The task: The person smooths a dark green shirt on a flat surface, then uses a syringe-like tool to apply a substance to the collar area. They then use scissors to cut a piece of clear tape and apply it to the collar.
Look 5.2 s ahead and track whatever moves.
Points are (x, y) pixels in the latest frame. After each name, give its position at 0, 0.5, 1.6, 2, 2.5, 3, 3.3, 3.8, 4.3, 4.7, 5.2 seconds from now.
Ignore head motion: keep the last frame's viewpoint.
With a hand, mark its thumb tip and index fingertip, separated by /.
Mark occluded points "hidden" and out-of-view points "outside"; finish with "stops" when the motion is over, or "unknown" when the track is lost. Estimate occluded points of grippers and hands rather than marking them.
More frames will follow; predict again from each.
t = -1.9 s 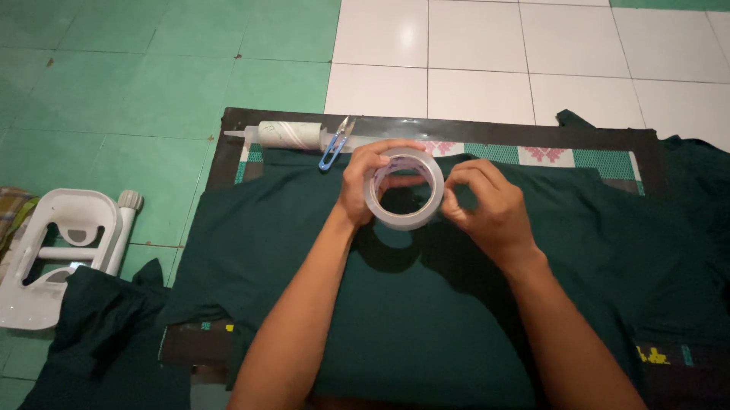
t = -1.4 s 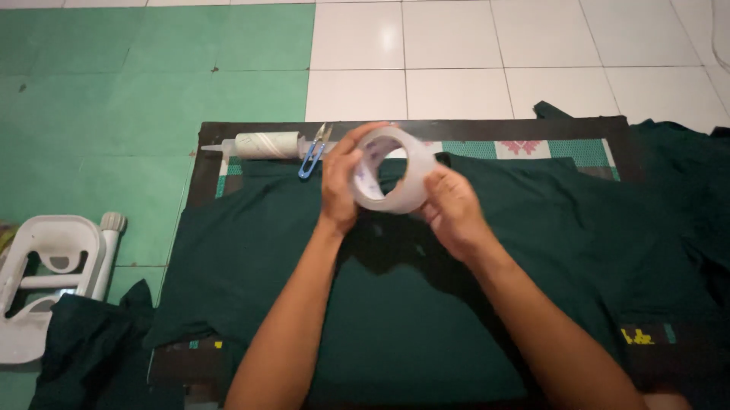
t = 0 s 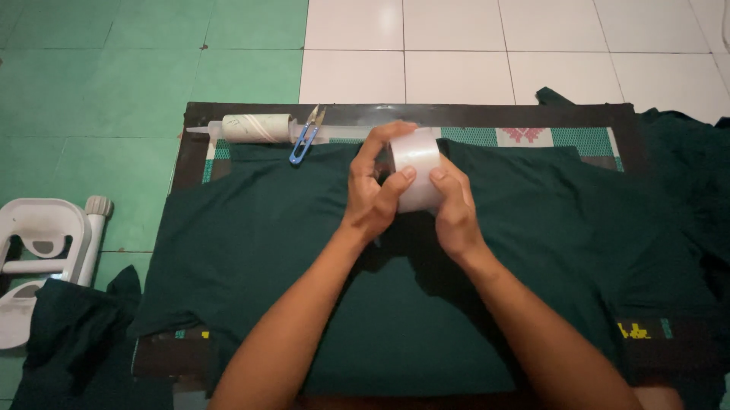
roll of clear tape: (413, 170) (410, 174) (412, 179) (412, 178) (411, 176) (404, 176) (406, 178) (404, 177) (417, 167) (422, 163) (426, 154)
left hand: (413, 171)/(411, 128) (403, 158)/(414, 136) (403, 152)/(421, 143) (399, 148)/(419, 141) (397, 149)/(416, 142) (387, 146)/(409, 143) (388, 147)/(410, 144) (382, 142)/(405, 143) (421, 160)/(416, 131) (420, 157)/(420, 142) (411, 151)/(409, 150)
right hand: (425, 170)/(409, 173) (425, 178)/(406, 180) (438, 179)/(411, 169) (439, 181)/(411, 171) (437, 175)/(408, 163) (429, 178)/(400, 164) (433, 176)/(400, 161) (423, 182)/(393, 162) (414, 179)/(410, 152) (412, 181)/(413, 155) (404, 183)/(412, 154)

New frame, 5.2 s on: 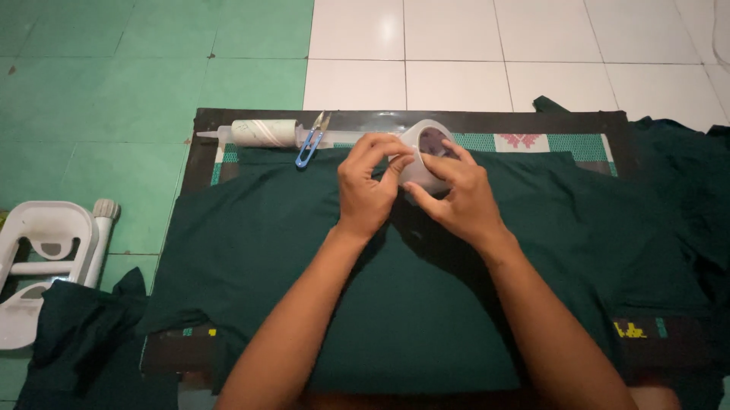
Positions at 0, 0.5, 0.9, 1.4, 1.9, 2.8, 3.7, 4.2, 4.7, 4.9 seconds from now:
left hand: (413, 154)/(411, 153) (407, 155)/(402, 163) (410, 152)/(407, 135) (412, 153)/(409, 156) (411, 153)/(409, 153) (414, 157)/(405, 161) (403, 151)/(398, 158) (396, 141)/(399, 139) (416, 156)/(408, 137) (415, 156)/(409, 136)
right hand: (406, 185)/(413, 157) (400, 190)/(408, 162) (412, 181)/(415, 156) (405, 192)/(414, 161) (415, 184)/(418, 155) (414, 184)/(418, 156) (414, 177)/(432, 154) (414, 182)/(435, 155) (417, 170)/(439, 149) (417, 170)/(439, 148)

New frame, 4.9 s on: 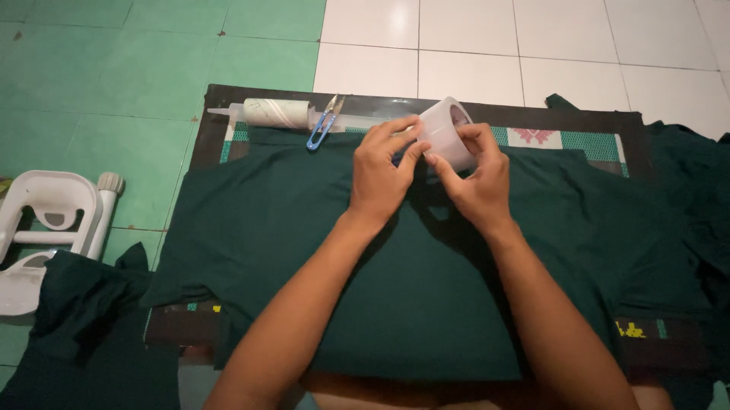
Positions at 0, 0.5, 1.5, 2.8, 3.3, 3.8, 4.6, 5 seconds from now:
left hand: (430, 143)/(424, 123) (422, 139)/(414, 122) (421, 143)/(414, 126) (421, 141)/(416, 128) (420, 139)/(415, 127) (416, 140)/(412, 129) (415, 137)/(412, 129) (407, 134)/(406, 138)
right hand: (430, 158)/(454, 137) (425, 160)/(453, 142) (424, 165)/(452, 144) (425, 162)/(455, 142) (425, 161)/(455, 142) (425, 162)/(452, 145) (423, 167)/(449, 146) (422, 173)/(442, 153)

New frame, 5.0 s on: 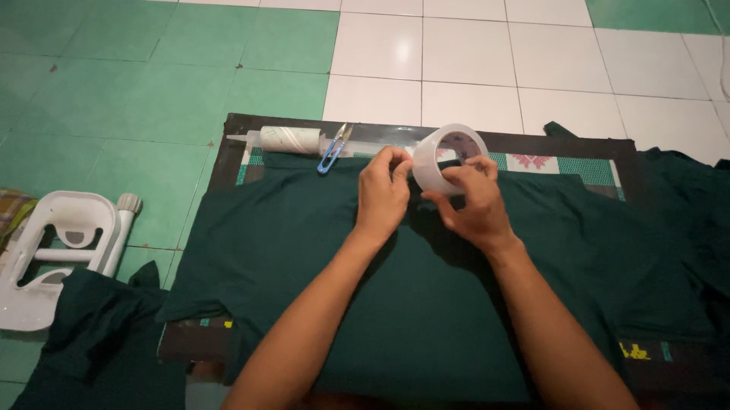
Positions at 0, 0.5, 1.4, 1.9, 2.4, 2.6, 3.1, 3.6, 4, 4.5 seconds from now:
left hand: (409, 158)/(408, 162) (402, 158)/(403, 169) (414, 168)/(413, 166) (412, 155)/(412, 141) (417, 162)/(417, 153) (417, 164)/(415, 156) (417, 164)/(414, 159) (410, 163)/(409, 156) (409, 164)/(407, 166) (408, 164)/(401, 173)

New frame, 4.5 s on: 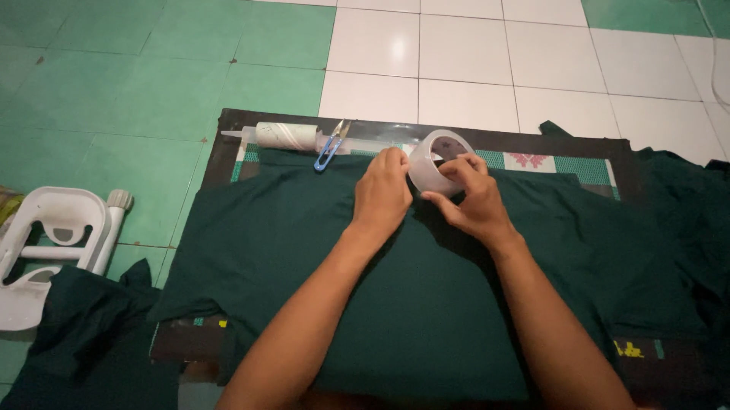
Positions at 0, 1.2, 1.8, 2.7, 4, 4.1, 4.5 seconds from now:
left hand: (407, 162)/(401, 171) (411, 173)/(410, 173) (410, 177)/(404, 176) (414, 165)/(414, 158) (417, 163)/(411, 151) (424, 165)/(408, 142) (420, 163)/(416, 162)
right hand: (426, 197)/(441, 176) (427, 196)/(439, 176) (426, 200)/(436, 179) (429, 190)/(447, 170) (429, 182)/(448, 164) (426, 186)/(444, 167) (423, 193)/(441, 168)

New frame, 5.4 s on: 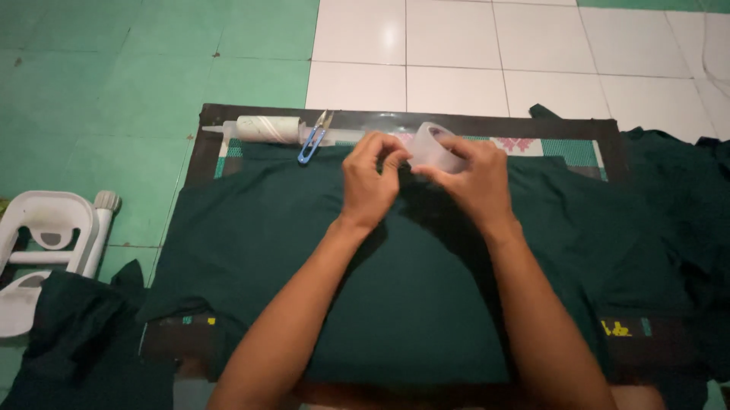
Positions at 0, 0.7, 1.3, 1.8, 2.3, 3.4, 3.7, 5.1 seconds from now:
roll of clear tape: (438, 153) (429, 157) (425, 160) (431, 162) (425, 162) (378, 199) (378, 199) (420, 157)
blue thread snips: (315, 138) (315, 138) (315, 138) (315, 138) (315, 138) (291, 141) (299, 140) (454, 114)
left hand: (405, 147)/(401, 154) (397, 145)/(385, 137) (394, 143)/(388, 139) (388, 138)/(383, 136) (368, 130)/(364, 131) (328, 190)/(331, 179) (328, 188)/(332, 176) (359, 131)/(360, 127)
right hand: (412, 174)/(432, 145) (411, 184)/(424, 139) (415, 194)/(420, 140) (425, 191)/(424, 139) (419, 190)/(428, 140) (327, 145)/(306, 140) (330, 143)/(317, 136) (455, 104)/(462, 108)

